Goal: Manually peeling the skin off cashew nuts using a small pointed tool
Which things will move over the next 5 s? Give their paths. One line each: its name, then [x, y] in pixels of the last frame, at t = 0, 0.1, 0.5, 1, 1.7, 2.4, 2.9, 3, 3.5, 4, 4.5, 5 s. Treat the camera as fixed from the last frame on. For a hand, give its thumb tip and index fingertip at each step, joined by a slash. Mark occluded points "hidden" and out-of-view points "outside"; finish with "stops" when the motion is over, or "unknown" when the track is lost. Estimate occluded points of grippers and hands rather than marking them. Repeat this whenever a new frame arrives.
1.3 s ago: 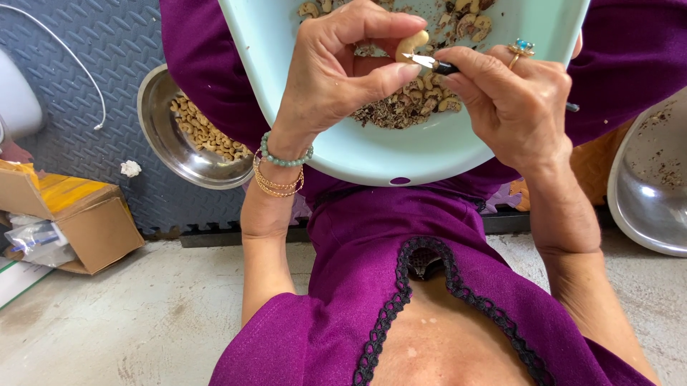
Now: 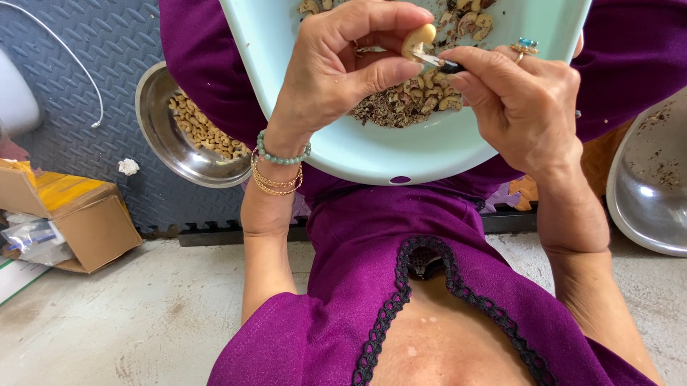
pale cashew nut: [414, 40] [413, 39] [413, 37] [408, 45] [406, 50] [404, 48] [402, 37] [402, 37] [402, 40] [403, 46] [404, 50] [409, 38]
left hand: [419, 70]/[424, 18] [419, 70]/[418, 16] [416, 67]/[415, 19] [410, 69]/[419, 21] [407, 72]/[411, 27] [392, 64]/[408, 21] [397, 60]/[395, 13] [397, 62]/[395, 15] [399, 66]/[399, 16] [396, 62]/[404, 22] [397, 66]/[407, 29] [402, 66]/[403, 18]
right hand: [454, 72]/[451, 52] [452, 70]/[451, 46] [449, 63]/[454, 33] [452, 67]/[448, 39] [446, 72]/[443, 50] [457, 61]/[436, 61] [448, 73]/[435, 51] [446, 73]/[436, 48] [441, 68]/[436, 45] [441, 70]/[439, 41] [440, 64]/[443, 34] [450, 72]/[441, 46]

